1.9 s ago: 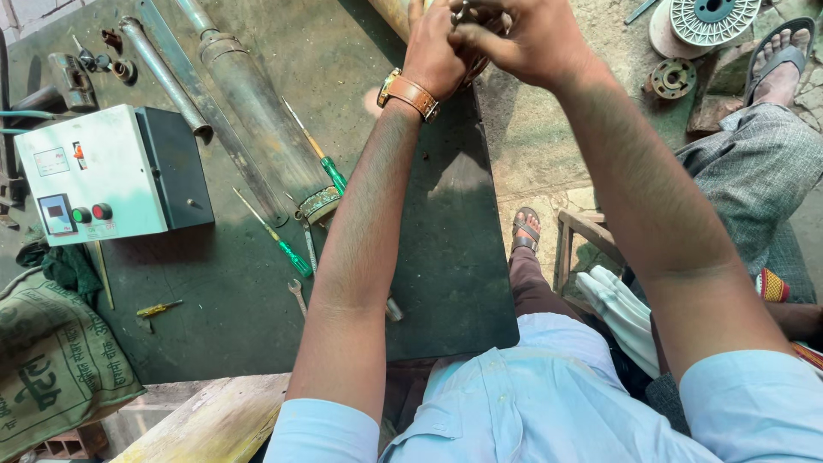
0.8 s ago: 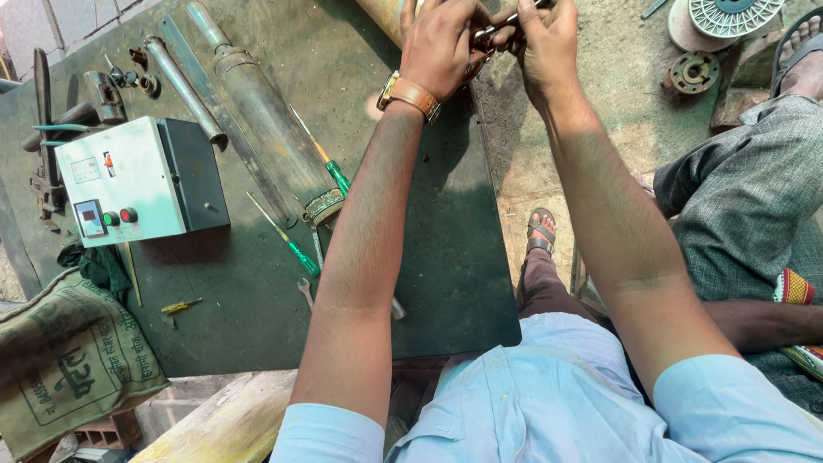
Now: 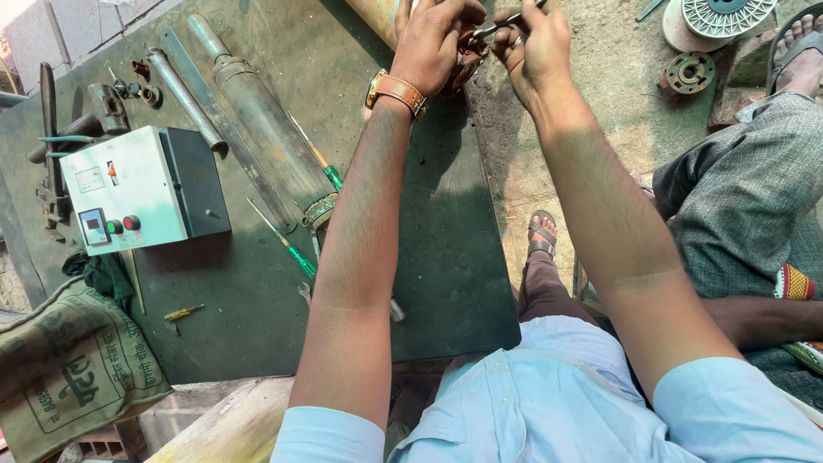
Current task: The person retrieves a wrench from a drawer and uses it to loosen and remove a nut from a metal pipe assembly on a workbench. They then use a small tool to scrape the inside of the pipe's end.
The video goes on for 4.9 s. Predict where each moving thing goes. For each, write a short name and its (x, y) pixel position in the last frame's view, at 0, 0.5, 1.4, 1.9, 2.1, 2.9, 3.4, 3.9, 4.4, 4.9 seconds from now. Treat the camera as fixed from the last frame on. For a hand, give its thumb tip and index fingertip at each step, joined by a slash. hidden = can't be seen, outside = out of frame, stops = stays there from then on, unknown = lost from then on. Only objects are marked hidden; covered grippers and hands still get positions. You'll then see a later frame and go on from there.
steel wrench: (507, 22) (511, 7) (505, 15) (513, 20) (517, 22) (504, 26) (507, 23) (505, 82) (509, 87) (502, 50)
large rusty pipe assembly: (379, 17) (376, 8) (379, 17) (376, 13) (378, 15) outside outside outside (380, 6) outside
left hand: (454, 21)/(478, 12) (458, 20)/(475, 12) (453, 24)/(472, 18) (457, 23)/(470, 13) (452, 24)/(470, 16) (470, 12)/outside (469, 10)/outside (468, 32)/(469, 21) (463, 33)/(465, 28) (461, 32)/(465, 24)
right hand: outside outside outside outside outside (472, 32)/(480, 33) (479, 25)/(482, 28) (489, 41)/(482, 43) (472, 49)/(476, 50) (470, 47)/(472, 49)

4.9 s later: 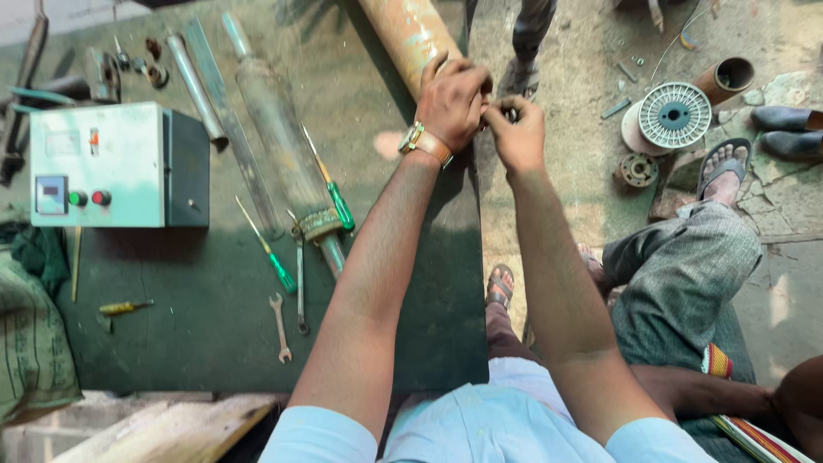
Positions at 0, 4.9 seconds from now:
steel wrench: (511, 116) (426, 172)
large rusty pipe assembly: (409, 31) (464, 132)
left hand: (482, 92)/(487, 87) (493, 144)/(497, 121)
right hand: (484, 106)/(485, 109) (435, 150)/(428, 146)

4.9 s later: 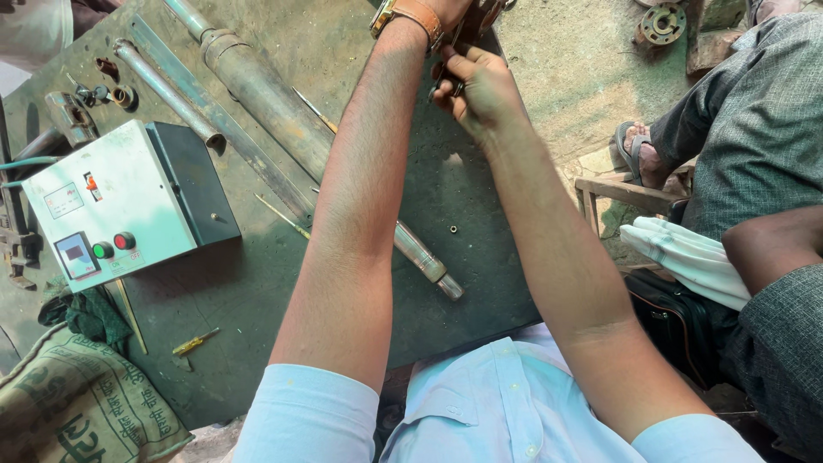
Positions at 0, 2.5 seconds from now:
steel wrench: (447, 82) (382, 73)
right hand: (450, 51)/(440, 50) (356, 123)/(338, 90)

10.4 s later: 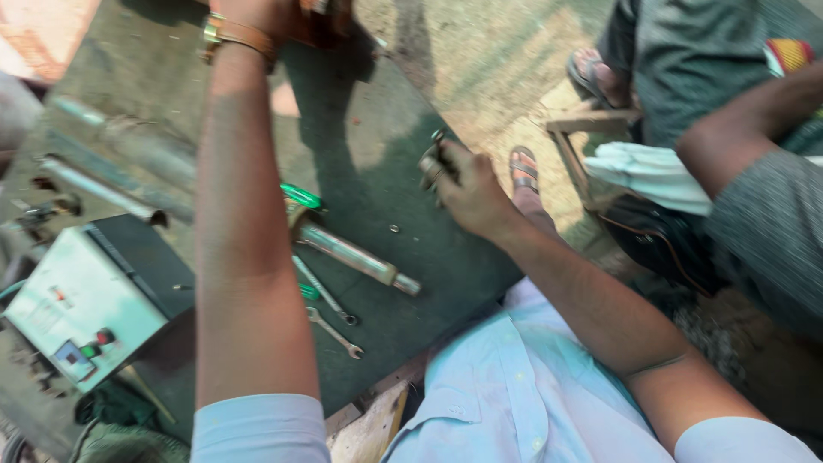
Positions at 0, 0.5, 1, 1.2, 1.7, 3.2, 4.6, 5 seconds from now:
steel wrench: (437, 157) (580, 66) outside outside outside outside outside (291, 62)
right hand: (423, 161)/(424, 169) (562, 69)/(554, 80) (447, 6)/outside outside outside outside outside (299, 60)/(290, 43)

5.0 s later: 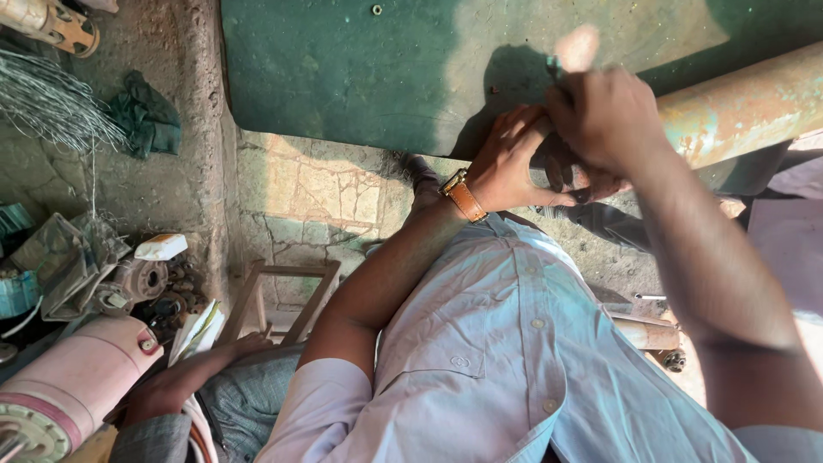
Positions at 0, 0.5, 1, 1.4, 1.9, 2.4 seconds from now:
steel wrench: (559, 80) (626, 154) (557, 65) (629, 142) (625, 124) (655, 121)
large rusty pipe assembly: (727, 113) (714, 116) (731, 117) (730, 115) (723, 117) (743, 111)
left hand: (569, 200)/(556, 117) (574, 204)/(572, 122) (572, 205)/(561, 122) (577, 207)/(575, 123) stops
right hand: (551, 89)/(568, 96) (629, 144)/(628, 143) (550, 67)/(567, 71) (615, 137)/(628, 121) (599, 134)/(602, 114) (631, 113)/(633, 108)

